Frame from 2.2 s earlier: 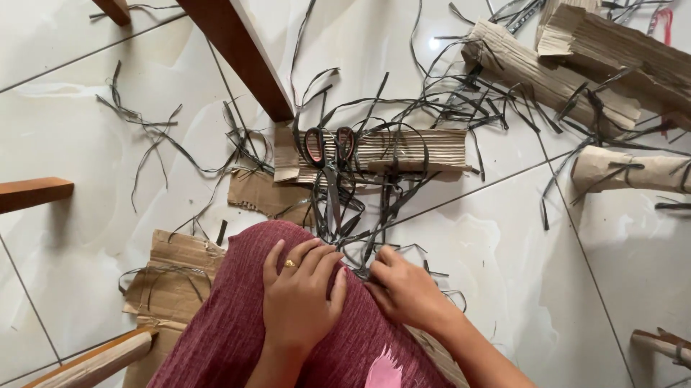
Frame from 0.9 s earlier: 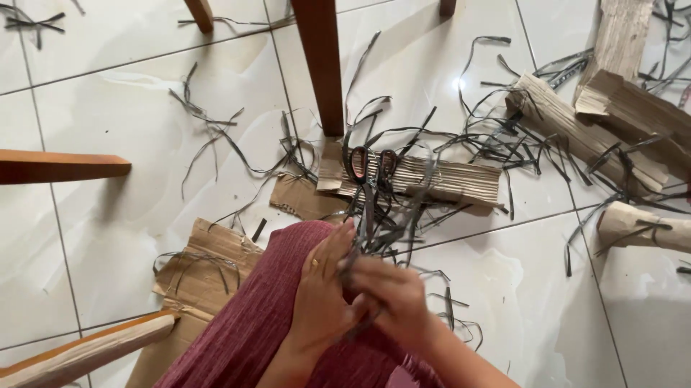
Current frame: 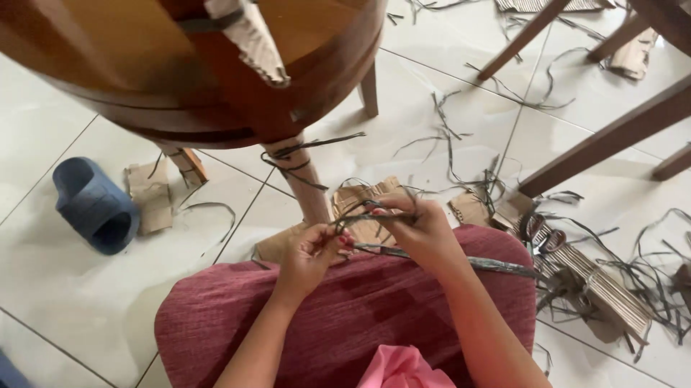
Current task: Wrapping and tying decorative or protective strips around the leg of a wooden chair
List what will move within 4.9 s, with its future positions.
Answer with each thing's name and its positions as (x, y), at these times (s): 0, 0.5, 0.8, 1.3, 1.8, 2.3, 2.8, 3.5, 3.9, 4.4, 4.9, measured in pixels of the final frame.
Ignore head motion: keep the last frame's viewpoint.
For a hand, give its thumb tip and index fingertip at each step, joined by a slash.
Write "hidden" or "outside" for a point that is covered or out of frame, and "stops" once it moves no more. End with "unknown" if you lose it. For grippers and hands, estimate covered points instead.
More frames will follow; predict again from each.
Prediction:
black plastic tying strip: (367, 219) (347, 227) (353, 221) (341, 210) (353, 163) (353, 170) (345, 190) (311, 206) (307, 207) (303, 209) (309, 221)
left hand: (352, 236)/(349, 234) (333, 222)/(335, 215) (333, 224)/(333, 212) (335, 242)/(313, 230) (352, 251)/(338, 244) (289, 185)/(280, 159) (293, 213)/(294, 211) (309, 218)/(315, 206) (308, 207)/(312, 199) (304, 207)/(302, 207) (313, 222)/(312, 221)
right hand: (373, 213)/(371, 199) (374, 239)/(373, 209) (379, 234)/(374, 220) (355, 211)/(351, 203) (371, 178)/(364, 171) (344, 162)/(333, 161) (340, 200)/(341, 195) (321, 214)/(304, 206) (316, 213)/(314, 209) (317, 208)/(316, 204) (325, 198)/(324, 214)

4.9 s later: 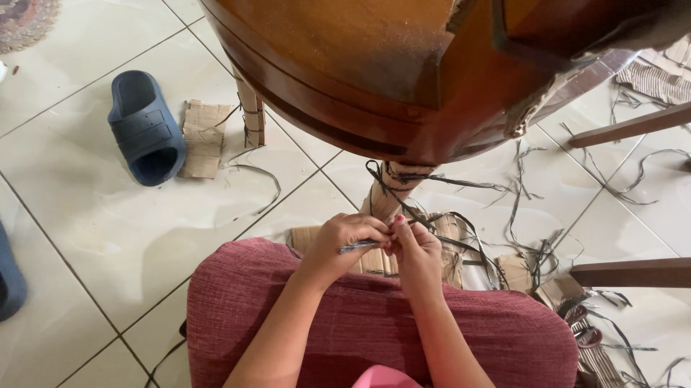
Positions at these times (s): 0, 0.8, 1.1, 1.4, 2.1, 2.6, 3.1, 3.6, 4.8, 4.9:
black plastic tying strip: (380, 239) (371, 217) (379, 209) (384, 212) (373, 209) (373, 213) stops
left hand: (390, 245)/(391, 245) (361, 190)/(369, 199) (347, 175)/(358, 190) (380, 198)/(379, 202) (374, 220)/(379, 218) (368, 213)/(368, 211) (364, 219)/(369, 208) (374, 228)/(359, 202) (357, 198)/(338, 198) (355, 192)/(338, 194)
right hand: (401, 219)/(393, 235) (367, 244)/(366, 250) (390, 238)/(390, 246) (389, 237)/(389, 247) (382, 222)/(382, 214) (378, 226)/(379, 222) (387, 219)/(375, 225) (379, 212)/(376, 217) (380, 235)/(386, 232) (389, 237)/(393, 236)

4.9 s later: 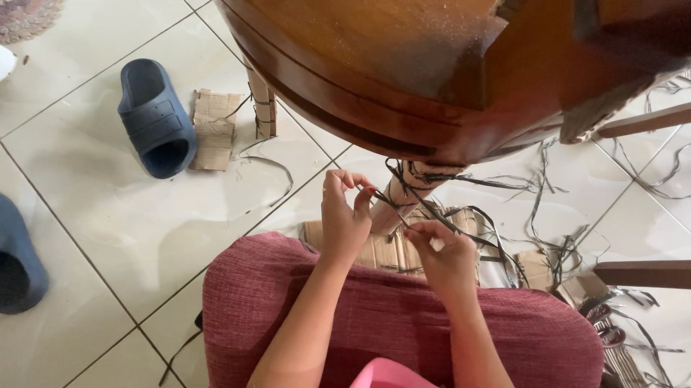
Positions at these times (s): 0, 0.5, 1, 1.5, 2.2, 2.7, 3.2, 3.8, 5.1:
black plastic tying strip: (394, 210) (396, 207) (402, 208) (413, 214) (421, 218) (419, 216) (416, 215) (415, 232) (409, 236)
left hand: (371, 187)/(354, 190) (394, 235)/(382, 211) (399, 212)/(395, 211) (404, 219)/(404, 207) (390, 222)/(396, 195) (389, 196)/(384, 158) (388, 206)/(386, 210) (414, 241)/(414, 240) (408, 248)/(411, 243)
right hand: (406, 234)/(410, 233) (380, 232)/(404, 210) (393, 229)/(400, 219) (406, 231)/(411, 217) (443, 214)/(444, 214) (445, 194)/(444, 196) (431, 210)/(432, 209) (413, 248)/(415, 241) (410, 232)/(406, 237)

